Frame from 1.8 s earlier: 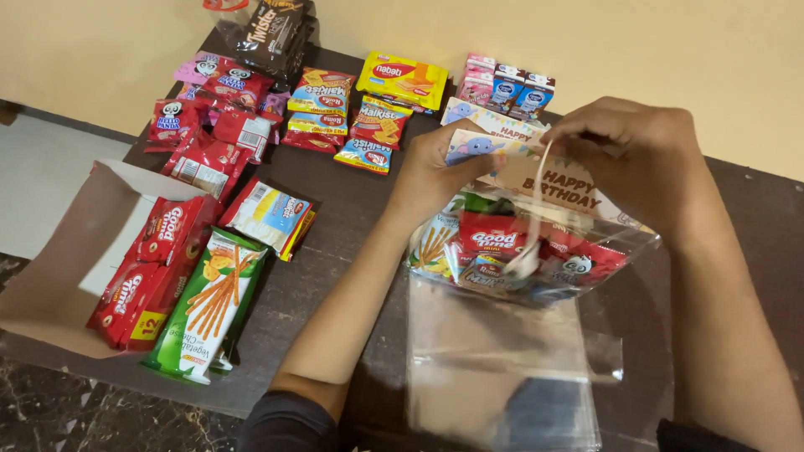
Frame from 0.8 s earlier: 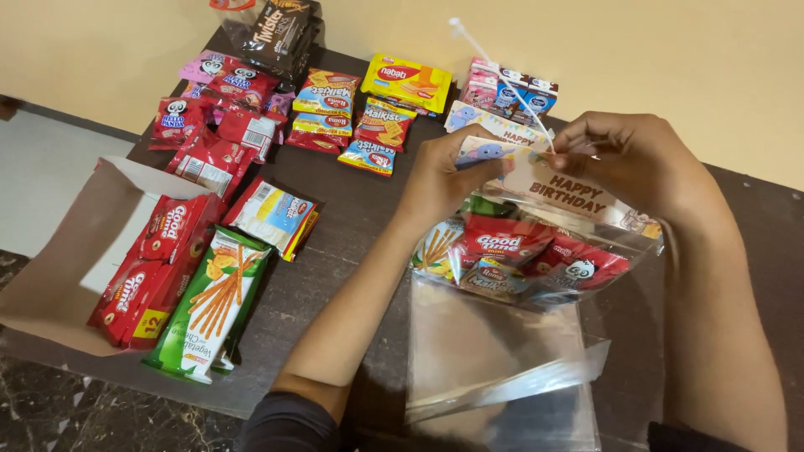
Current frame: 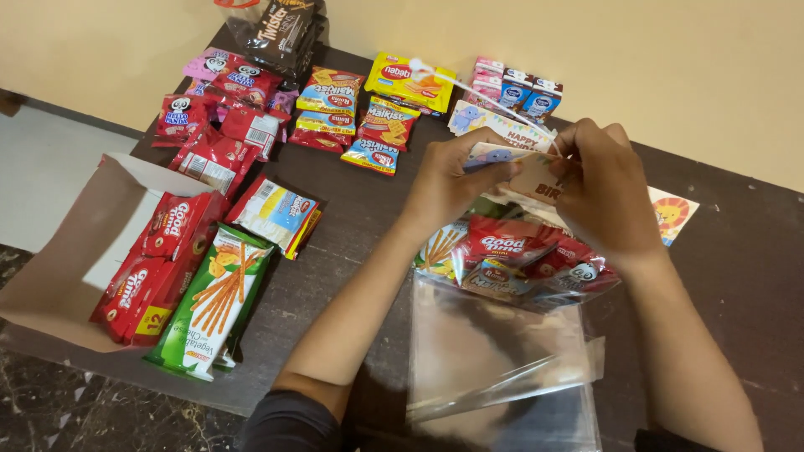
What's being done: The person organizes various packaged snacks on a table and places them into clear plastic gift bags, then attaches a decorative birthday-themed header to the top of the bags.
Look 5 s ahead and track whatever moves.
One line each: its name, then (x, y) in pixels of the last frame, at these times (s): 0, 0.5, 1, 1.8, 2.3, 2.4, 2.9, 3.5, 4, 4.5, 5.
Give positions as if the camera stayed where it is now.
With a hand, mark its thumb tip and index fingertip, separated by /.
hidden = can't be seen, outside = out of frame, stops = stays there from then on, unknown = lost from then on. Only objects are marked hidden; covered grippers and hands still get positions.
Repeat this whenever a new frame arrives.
clear snack-filled gift bag with birthday header: (528, 236) (523, 236) (518, 237) (540, 233) (550, 234) (551, 233) (546, 234) (518, 234) (528, 226) (535, 233) (543, 227)
white plastic handle strip: (484, 98) (487, 119) (542, 61) (672, 100) (638, 135) (634, 132) (617, 105) (600, 106) (631, 100) (622, 109) (615, 114)
right hand: (574, 176)/(560, 170) (580, 179)/(559, 168) (560, 170)/(562, 173) (785, 55)/(792, 51) (705, 168)/(737, 162) (709, 173)/(715, 177) (659, 174)/(669, 175) (647, 190)/(632, 179) (648, 188)/(646, 165) (630, 191)/(629, 172) (639, 195)/(631, 186)

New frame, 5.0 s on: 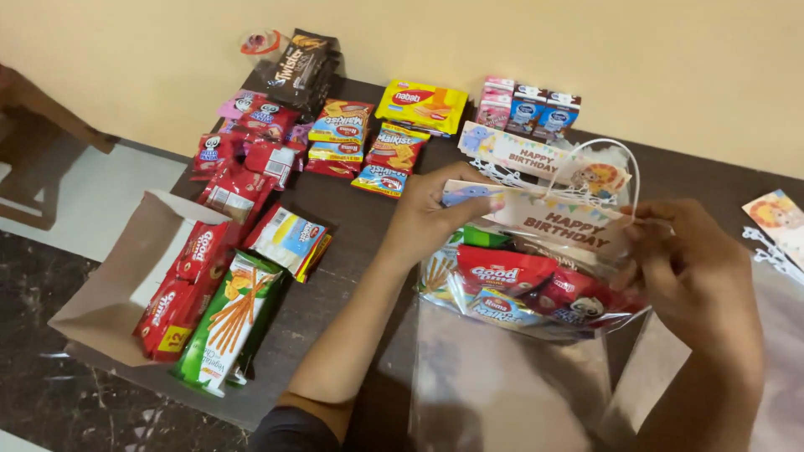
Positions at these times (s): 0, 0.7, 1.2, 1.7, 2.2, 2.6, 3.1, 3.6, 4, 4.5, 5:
clear snack-filled gift bag with birthday header: (530, 264) (537, 267) (531, 267) (528, 267) (538, 261) (531, 250) (631, 223) outside (798, 109) outside (799, 117)
white plastic handle strip: (608, 141) (618, 145) (620, 149) (613, 149) (592, 132) (585, 124) (782, 79) hidden hidden hidden hidden
left hand: (498, 204)/(490, 196) (497, 209)/(491, 200) (499, 207)/(491, 199) (498, 204)/(492, 203) (489, 193)/(479, 187) (479, 196)/(476, 162) (556, 174)/(549, 153) outside (782, 56)/(780, 40) (780, 44)/(751, 21) (737, 90)/(708, 57)
right hand: (640, 228)/(633, 217) (655, 247)/(630, 225) (647, 250)/(630, 218) (659, 251)/(632, 216) (681, 260)/(683, 206) (674, 235)/(666, 237) outside outside outside outside outside

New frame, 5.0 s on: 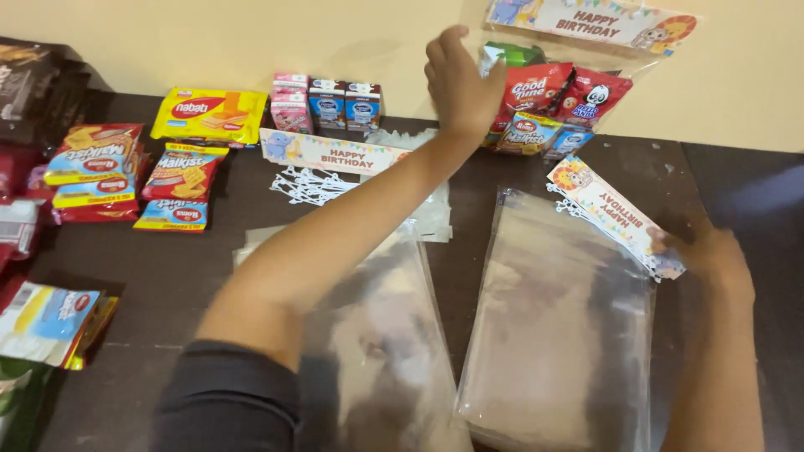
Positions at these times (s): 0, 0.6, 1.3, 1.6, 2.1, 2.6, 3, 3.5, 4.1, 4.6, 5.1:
small stack of Happy Birthday header cards: (612, 216) (616, 211) (214, 270) (259, 272) (340, 338) (387, 349) (380, 378) (393, 358) (438, 335) (466, 314) (498, 301)
left hand: (498, 64)/(467, 33) (237, 206)/(222, 183) (275, 300)/(231, 239) (300, 341)/(282, 289) (353, 408)/(332, 271) (367, 402)/(365, 306) (353, 378)/(383, 351) (377, 336)/(391, 309) (406, 359)/(414, 348) (411, 375)/(407, 362) (389, 391)/(413, 342)
right hand: (655, 234)/(677, 213) (669, 248)/(679, 243) (347, 333)/(354, 325) (345, 365)/(328, 330) (360, 404)/(373, 375) (424, 348)/(431, 318) (434, 297)/(415, 281) (421, 272)/(427, 292) (497, 253)/(500, 225) (536, 235)/(537, 205) (584, 243)/(592, 207)

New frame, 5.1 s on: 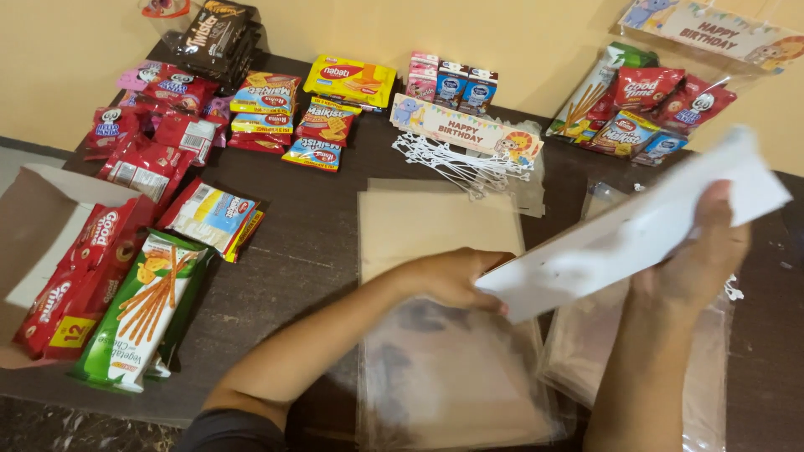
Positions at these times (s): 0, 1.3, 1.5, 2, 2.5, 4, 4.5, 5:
small stack of Happy Birthday header cards: (634, 229) (526, 168) (521, 164) (539, 178) (556, 179) (475, 123) (473, 123) (468, 125)
left hand: (500, 314)/(521, 280) (441, 160)/(442, 147) (429, 157)/(429, 143) (458, 196)/(474, 158) (487, 229)/(486, 185) (407, 105)/(414, 86) (406, 109)/(412, 89) (405, 110)/(409, 95)
right hand: (719, 187)/(721, 166) (612, 182)/(660, 137) (612, 182)/(650, 144) (573, 193)/(647, 154) (589, 231)/(675, 215) (511, 153)/(530, 127) (523, 151)/(537, 120) (526, 156)/(532, 128)

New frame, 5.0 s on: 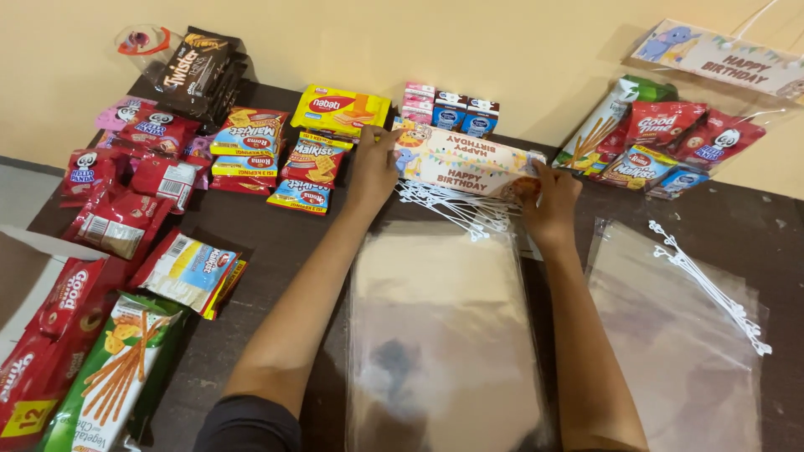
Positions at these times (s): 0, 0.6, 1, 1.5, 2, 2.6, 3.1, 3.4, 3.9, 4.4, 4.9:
small stack of Happy Birthday header cards: (465, 163) (464, 170) (464, 168) (464, 170) (465, 169) (503, 140) (571, 200) (577, 211) (586, 225) (480, 160) (474, 141)
stack of Happy Birthday header cards: (456, 175) (456, 175) (456, 175) (463, 174) (464, 173) (502, 145) (569, 201) (576, 210) (586, 228) (479, 164) (473, 145)
left hand: (396, 149)/(401, 133) (397, 148)/(399, 141) (398, 150)/(395, 126) (402, 139)/(394, 131) (400, 136)/(393, 126) (427, 154)/(423, 123) (446, 250)/(420, 179) (435, 249)/(404, 188) (432, 245)/(398, 177) (422, 152)/(381, 101) (412, 149)/(392, 91)
right hand: (528, 193)/(535, 164) (526, 187)/(531, 173) (520, 185)/(543, 161) (522, 175)/(540, 159) (535, 170)/(536, 166) (604, 161)/(645, 121) (685, 257)/(720, 184) (700, 261)/(792, 185) (723, 270)/(796, 244) (543, 166)/(563, 145) (539, 174)/(542, 151)

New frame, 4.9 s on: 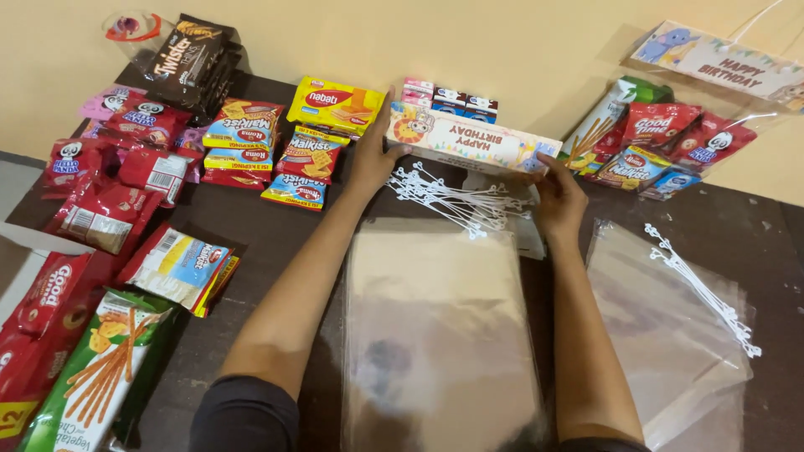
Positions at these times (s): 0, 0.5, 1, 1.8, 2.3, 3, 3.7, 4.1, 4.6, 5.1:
small stack of Happy Birthday header cards: (474, 141) (469, 154) (461, 170) (461, 176) (462, 176) (458, 185) stops
stack of Happy Birthday header cards: (474, 144) (469, 158) (461, 173) (461, 177) (462, 178) (458, 187) stops
small bunch of white plastic handles: (701, 289) (701, 289) (701, 289) (701, 289) (701, 289) (701, 289) (680, 265) (692, 291) (612, 224) (424, 237)
large bunch of white plastic handles: (459, 201) (459, 201) (459, 201) (459, 201) (459, 201) (463, 233) (465, 236) (435, 242) stops
left hand: (411, 147)/(393, 88) (395, 157)/(388, 100) (400, 168)/(384, 117) (399, 161)/(394, 143) (406, 170)/(390, 139) (435, 225)/(436, 209) (419, 217)/(436, 197) (433, 274)/(422, 266) (433, 285)/(430, 259) (435, 289)/(433, 260)
right hand: (536, 176)/(540, 152) (523, 186)/(527, 165) (528, 182)/(533, 166) (518, 197)/(533, 169) (511, 203)/(536, 169) (526, 203)/(514, 191) (678, 275)/(676, 270) (678, 269)/(667, 241) (617, 229)/(613, 211) (448, 228)/(438, 207)

